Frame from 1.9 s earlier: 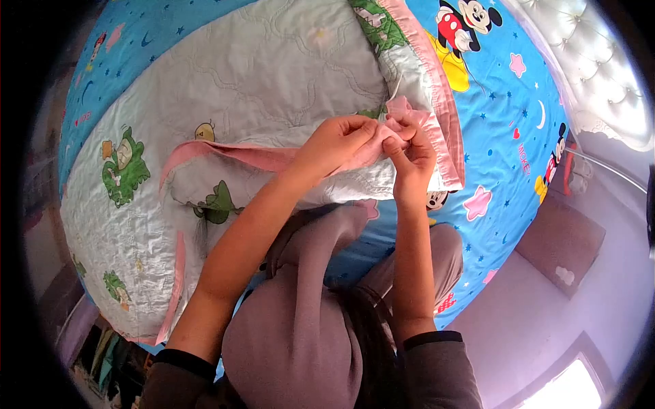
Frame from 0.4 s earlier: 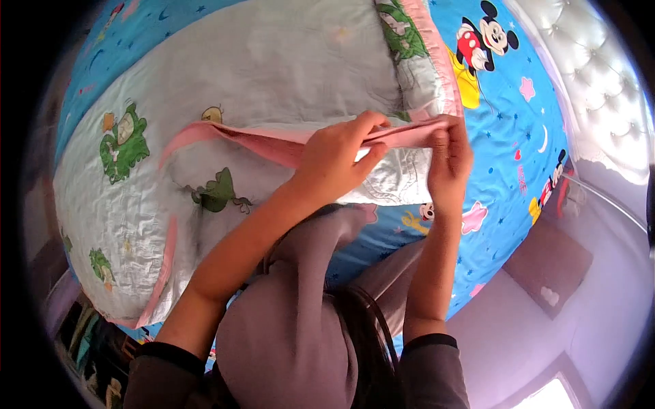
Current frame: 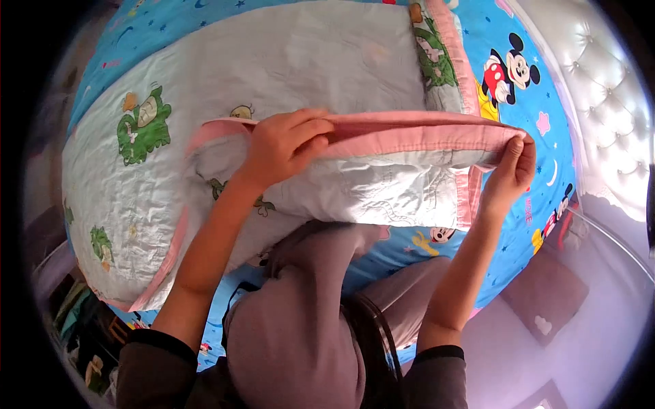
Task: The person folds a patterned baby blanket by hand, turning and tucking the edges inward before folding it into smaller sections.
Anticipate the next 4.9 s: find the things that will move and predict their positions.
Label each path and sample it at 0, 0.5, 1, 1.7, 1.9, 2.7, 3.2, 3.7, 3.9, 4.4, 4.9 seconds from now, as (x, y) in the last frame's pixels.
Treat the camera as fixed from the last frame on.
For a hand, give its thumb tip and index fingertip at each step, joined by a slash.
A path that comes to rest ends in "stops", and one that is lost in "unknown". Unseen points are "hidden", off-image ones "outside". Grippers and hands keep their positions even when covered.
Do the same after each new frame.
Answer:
white dinosaur blanket with pink trim: (256, 107) (245, 112) (266, 95) (286, 69) (292, 69) (281, 76) (266, 75) (316, 206) (335, 212) (322, 188) (303, 188)
left hand: (320, 136)/(325, 127) (309, 139)/(306, 124) (308, 138)/(303, 130) (286, 42)/(281, 43) (277, 2)/(274, 3) (302, 15)/(298, 18) (312, 24)/(317, 25) (603, 146)/(611, 143) (614, 144)/(617, 133) (597, 129)/(593, 108) (574, 167)/(565, 100)
right hand: (519, 133)/(508, 131) (528, 134)/(518, 129) (545, 159)/(534, 146) (494, 46)/(489, 50) (441, 2)/(436, 5) (454, 4)/(454, 6) (565, 69)/(563, 62) (587, 195)/(588, 194) (552, 174)/(562, 172) (528, 154)/(543, 150) (565, 180)/(570, 185)

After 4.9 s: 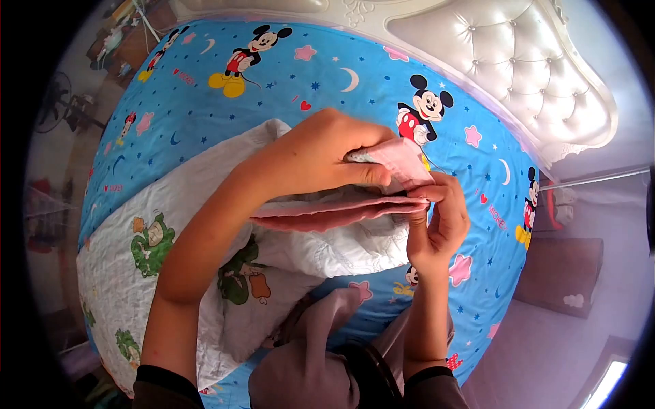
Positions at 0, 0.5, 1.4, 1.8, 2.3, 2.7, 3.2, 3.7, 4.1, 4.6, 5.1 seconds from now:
white dinosaur blanket with pink trim: (241, 256) (242, 254) (238, 285) (237, 272) (240, 275) (243, 271) (247, 281) (247, 280) (239, 264) (243, 237) (228, 233)
left hand: (388, 184)/(380, 141) (387, 192)/(382, 172) (398, 226)/(359, 204) (364, 206)/(348, 197) (358, 180)/(354, 178) (351, 198)/(360, 185) (350, 191)/(365, 178) (348, 197)/(363, 182) (374, 135)/(369, 121) (248, 296)/(235, 251) (255, 312)/(253, 300)
right hand: (409, 192)/(416, 191) (396, 193)/(406, 190) (379, 203)/(393, 191) (372, 202)/(383, 188) (379, 192)/(387, 181) (379, 190)/(388, 179) (382, 181)/(398, 177) (381, 179)/(393, 179) (384, 151)/(391, 147) (449, 78)/(442, 80) (402, 76)/(412, 83)

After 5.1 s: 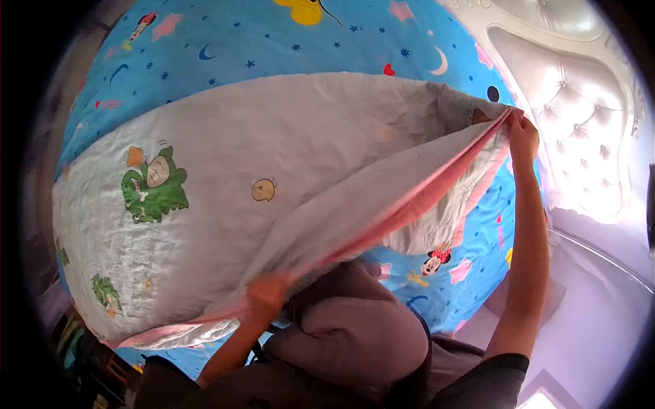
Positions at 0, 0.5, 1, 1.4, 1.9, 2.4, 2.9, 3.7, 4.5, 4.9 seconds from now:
white dinosaur blanket with pink trim: (276, 199) (264, 204) (325, 155) (354, 138) (388, 144) (360, 152) (358, 151) (345, 151) (371, 159) (366, 168)
left hand: (281, 283)/(280, 271) (240, 278)/(238, 267) (179, 91)/(178, 86) (214, 93)/(213, 86) (117, 206)/(114, 199) (201, 108)/(195, 108) (218, 107)/(216, 105) (252, 95)/(249, 86) (328, 166)/(342, 155) (356, 261)/(366, 251)
right hand: (514, 111)/(512, 118) (483, 101)/(482, 107) (503, 101)/(502, 102) (517, 113)/(515, 114) (556, 197)/(551, 187) (516, 107)/(508, 106) (523, 132)/(516, 129) (490, 114)/(481, 115) (464, 208)/(456, 201) (454, 230)/(451, 218)

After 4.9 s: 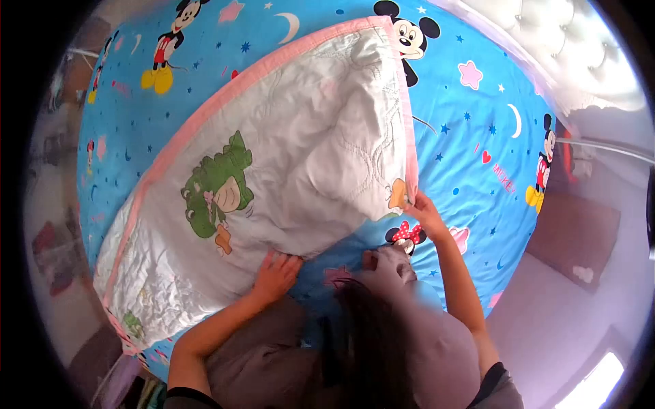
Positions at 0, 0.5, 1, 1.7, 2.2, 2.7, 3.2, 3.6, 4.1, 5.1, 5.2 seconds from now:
white dinosaur blanket with pink trim: (251, 184) (243, 185) (256, 184) (258, 186) (281, 178) (340, 136) (328, 153) (300, 167) (308, 164) (325, 143) (323, 142)
left hand: (295, 275)/(299, 262) (263, 274)/(270, 260) (290, 290)/(292, 268) (290, 283)/(297, 279) (357, 182)/(372, 173) (438, 156)/(438, 156) (451, 143)/(466, 137) (412, 165)/(425, 151) (415, 196)/(421, 182) (351, 38)/(348, 33) (354, 32)/(350, 28)
right hand: (402, 203)/(399, 187) (482, 182)/(482, 166) (470, 187)/(468, 185) (464, 186)/(467, 181) (460, 191)/(461, 186) (469, 167)/(466, 171) (479, 153)/(473, 163) (465, 176)/(461, 179) (484, 184)/(483, 182) (475, 176)/(473, 180) (472, 167)/(468, 169)

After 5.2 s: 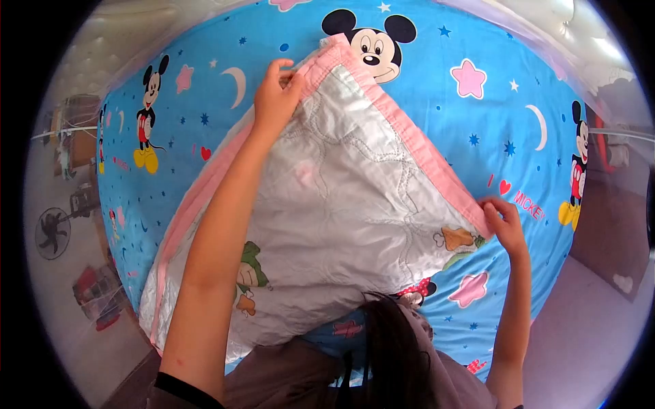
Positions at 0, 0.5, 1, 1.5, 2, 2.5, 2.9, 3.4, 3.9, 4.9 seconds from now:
left hand: (300, 73)/(296, 68) (307, 68)/(309, 75) (316, 70)/(314, 69) (321, 40)/(322, 36) (325, 50)/(317, 47) (323, 41)/(326, 39) (323, 47)/(326, 43) (321, 45)/(324, 45) (323, 48)/(326, 50) (329, 39)/(321, 39)
right hand: (484, 207)/(480, 209) (455, 186)/(454, 177) (454, 209)/(453, 195) (466, 244)/(462, 219) (470, 213)/(473, 198) (476, 179)/(466, 190) (467, 222)/(462, 214) (491, 184)/(492, 190) (473, 183)/(468, 189) (476, 205)/(480, 212)

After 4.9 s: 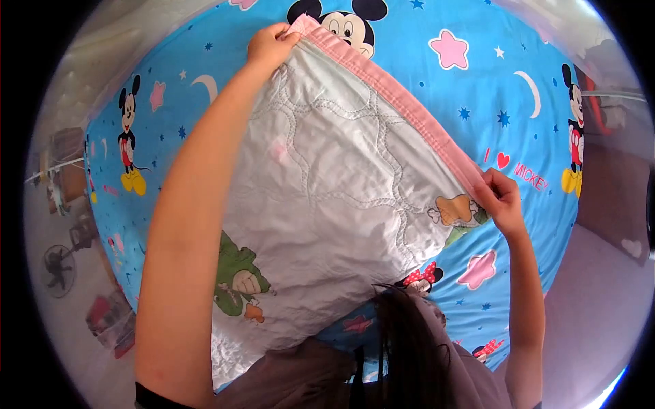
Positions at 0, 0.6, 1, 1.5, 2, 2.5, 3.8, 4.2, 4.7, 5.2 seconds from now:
white dinosaur blanket with pink trim: (281, 220) (292, 222) (291, 220) (291, 219) (291, 221) (295, 220) (340, 229) (326, 219) (304, 214) (290, 215)
left hand: (296, 29)/(288, 31) (294, 32)/(295, 35) (295, 30)/(298, 33) (293, 32)/(295, 34) (291, 33)/(294, 34) (285, 32)/(290, 32) (138, 115)/(117, 136) (164, 108)/(150, 119) (251, 25)/(263, 21) (292, 23)/(297, 22)
right hand: (475, 183)/(479, 189) (495, 221)/(489, 204) (490, 223)/(483, 212) (491, 189)/(488, 185) (468, 179)/(460, 173) (474, 172)/(478, 184) (453, 158)/(463, 169) (455, 149)/(460, 153) (465, 158)/(469, 158) (468, 171)/(467, 170)

